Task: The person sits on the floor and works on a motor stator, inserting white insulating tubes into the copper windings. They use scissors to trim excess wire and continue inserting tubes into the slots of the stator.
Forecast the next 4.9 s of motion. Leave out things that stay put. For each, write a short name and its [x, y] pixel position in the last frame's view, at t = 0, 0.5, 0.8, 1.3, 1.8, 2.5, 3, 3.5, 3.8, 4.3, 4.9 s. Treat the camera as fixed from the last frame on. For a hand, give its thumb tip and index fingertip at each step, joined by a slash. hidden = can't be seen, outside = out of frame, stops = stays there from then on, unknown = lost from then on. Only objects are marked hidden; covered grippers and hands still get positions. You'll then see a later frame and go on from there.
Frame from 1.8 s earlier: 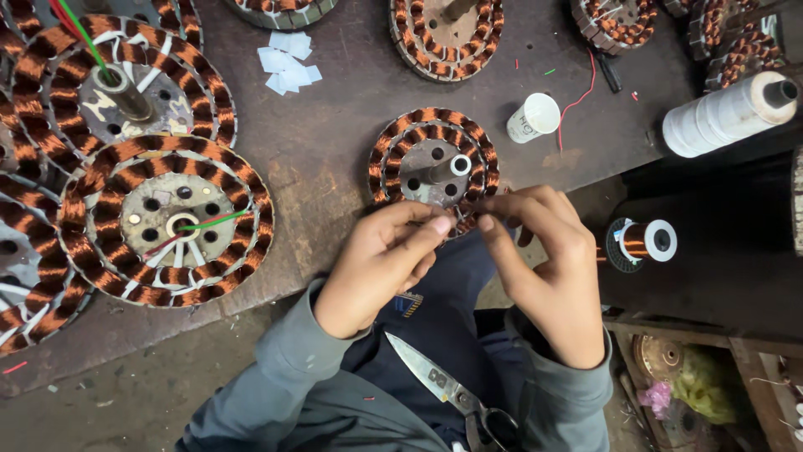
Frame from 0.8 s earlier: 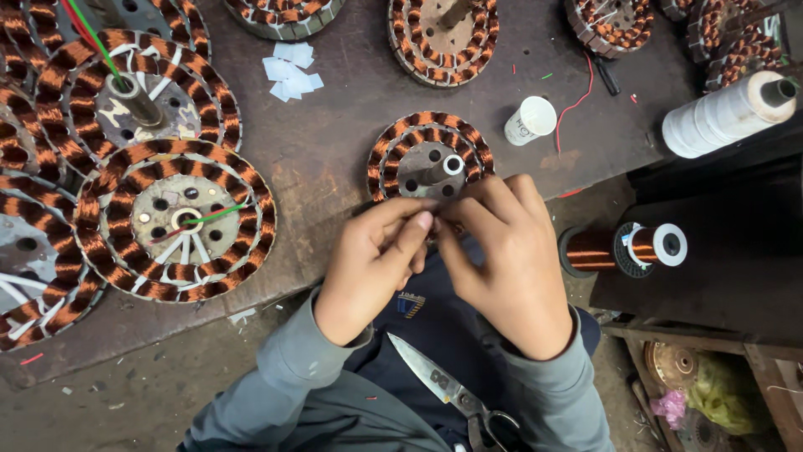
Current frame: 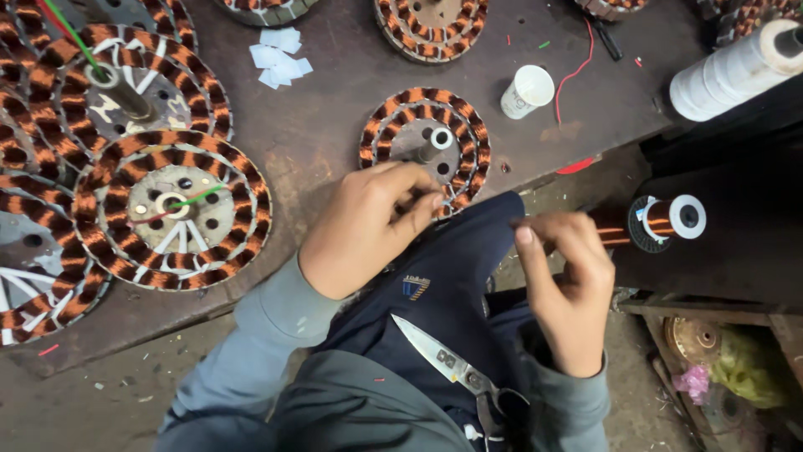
small copper-wound stator with grey core: [424, 151] [424, 151] [424, 151] [424, 151] [424, 151] [424, 151] [424, 151] [424, 151] [420, 148] [507, 15] outside
left hand: [433, 204]/[433, 188] [432, 201]/[433, 182] [435, 221]/[440, 200] [437, 220]/[444, 200] [439, 196]/[431, 196] [438, 238]/[426, 220] [422, 231]/[424, 225] [438, 187]/[421, 131] [457, 166]/[450, 128] unknown
right hand: [522, 234]/[523, 230] [471, 284]/[468, 286] [468, 286]/[470, 285] [466, 288]/[468, 286] [464, 289]/[467, 285] [461, 218]/[467, 212] [471, 219]/[461, 221] [623, 288]/[603, 266] [584, 343]/[594, 326] [608, 297]/[614, 303] [494, 230]/[501, 226]

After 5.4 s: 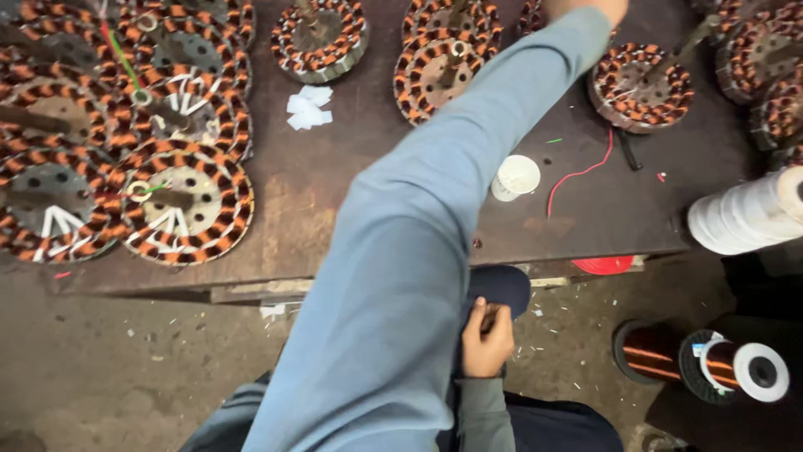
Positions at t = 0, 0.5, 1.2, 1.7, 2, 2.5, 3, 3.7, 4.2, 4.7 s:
small copper-wound stator with grey core: [540, 18] [545, 39] stops
small copper-wound stator with brown core: [437, 80] [437, 80] [413, 150] [310, 192] [310, 192] [351, 178] [323, 184] [249, 192] [370, 169] [386, 170]
left hand: [591, 2]/[580, 9] [485, 47]/[466, 7] [424, 118]/[408, 96] [283, 65]/[306, 60] [320, 219]/[292, 150] [349, 159]/[336, 115] [345, 150]/[329, 133] [172, 78]/[143, 34] [361, 161]/[341, 137] [312, 95]/[297, 56]
right hand: [481, 299]/[483, 313] [493, 313]/[494, 323] [484, 317]/[484, 333] [483, 318]/[483, 331] [478, 316]/[479, 327] [480, 315]/[478, 328] [477, 313]/[478, 324] [475, 312]/[473, 324] [478, 311]/[479, 320] [472, 288]/[474, 301]

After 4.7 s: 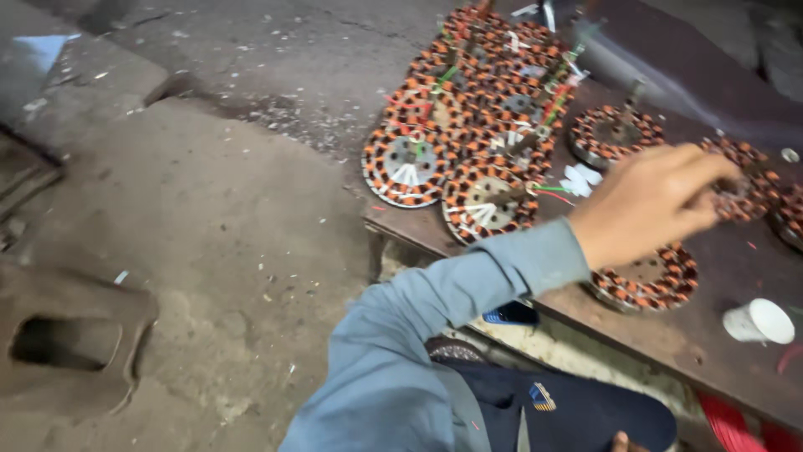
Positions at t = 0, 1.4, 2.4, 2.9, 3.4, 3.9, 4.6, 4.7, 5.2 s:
large metal scissors: [523, 433] [523, 433] [523, 433] [523, 433] [523, 433] [523, 433] outside outside outside
left hand: [707, 209]/[725, 181] [563, 359]/[589, 326] [686, 266]/[688, 258] [786, 245]/[791, 222] [723, 279]/[732, 278] [714, 251]/[724, 251] [760, 228]/[770, 228] [760, 223]/[769, 223] [756, 218]/[765, 215]
right hand: [598, 408]/[593, 421] outside [630, 424]/[631, 435] [738, 243]/[735, 243] outside outside outside outside outside

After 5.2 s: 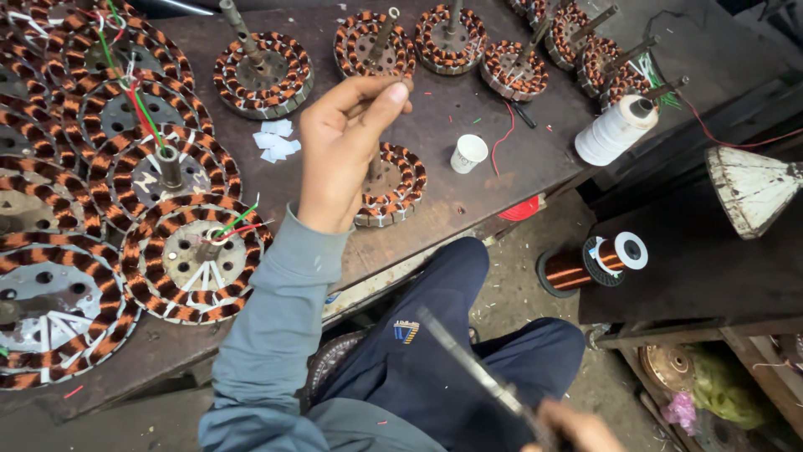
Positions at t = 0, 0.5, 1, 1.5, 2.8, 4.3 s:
large metal scissors: [504, 394] [530, 162] [483, 113] [583, 282] outside [448, 396]
left hand: [397, 95]/[403, 82] [402, 108]/[406, 93] [396, 110]/[398, 102] [392, 108]/[398, 97] [374, 247]/[365, 228] [408, 251]/[402, 240]
right hand: [523, 450]/[530, 407] [539, 266]/[593, 203] [510, 217]/[573, 161] [613, 359]/[636, 330] outside/[483, 451] [473, 154]/[461, 146]

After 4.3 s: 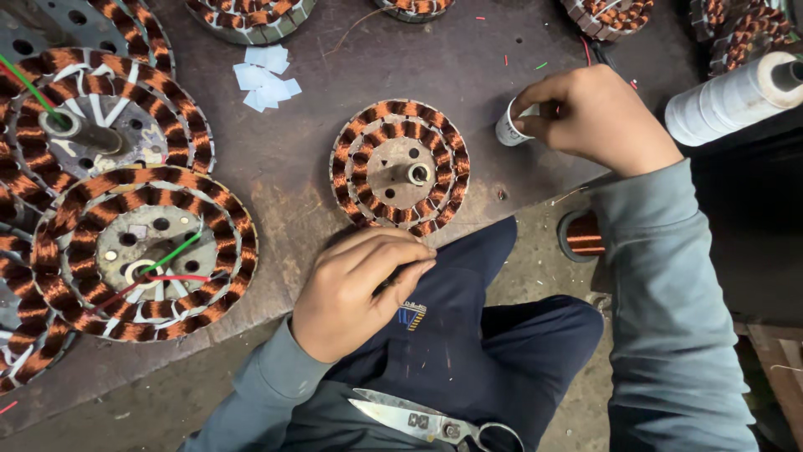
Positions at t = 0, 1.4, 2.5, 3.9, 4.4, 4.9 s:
thin white insulating tube: hidden [572, 327] [533, 336] [470, 321] [463, 328] [432, 305]
left hand: [425, 267]/[420, 254] [436, 346]/[432, 327] [454, 349]/[463, 331] [452, 326]/[453, 307] [450, 325]/[446, 306] [439, 357]/[452, 346]
right hand: [529, 123]/[514, 108] [572, 329]/[591, 327] [533, 344]/[551, 333] [473, 335]/[475, 321] [503, 371]/[511, 378] [470, 400]/[484, 397]

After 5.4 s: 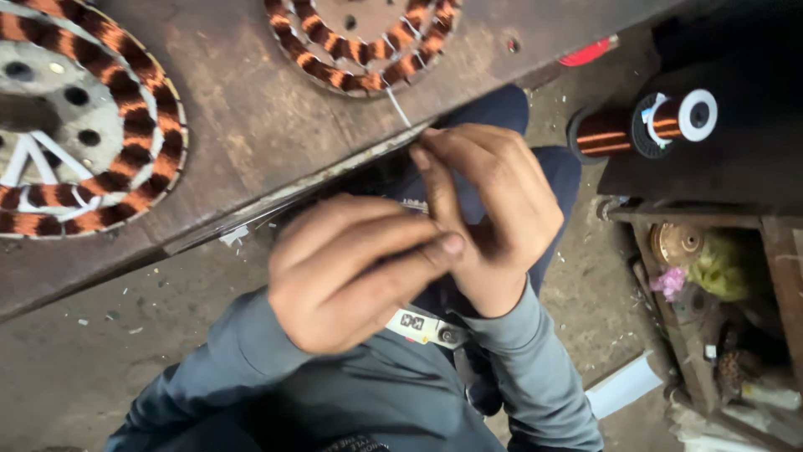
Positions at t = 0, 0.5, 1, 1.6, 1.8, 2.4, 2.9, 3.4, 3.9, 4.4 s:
thin white insulating tube: [398, 107] [377, 72] [380, 76] [393, 86] [396, 85] [393, 78] hidden hidden hidden hidden
left hand: [438, 264]/[457, 235] [438, 250]/[444, 207] [437, 247]/[443, 215] [451, 255]/[459, 220] [447, 255]/[454, 216] [373, 115]/[376, 69] [403, 107]/[400, 83] [404, 112]/[405, 87] [410, 105]/[404, 93] [400, 116]/[400, 80]
right hand: [421, 154]/[441, 140] [415, 80]/[418, 68] [416, 86]/[422, 69] [412, 101]/[420, 82] [414, 102]/[420, 80] [412, 111]/[417, 82] [411, 144]/[424, 111] [415, 150]/[418, 121] [405, 157]/[413, 124] [472, 118]/[479, 107]

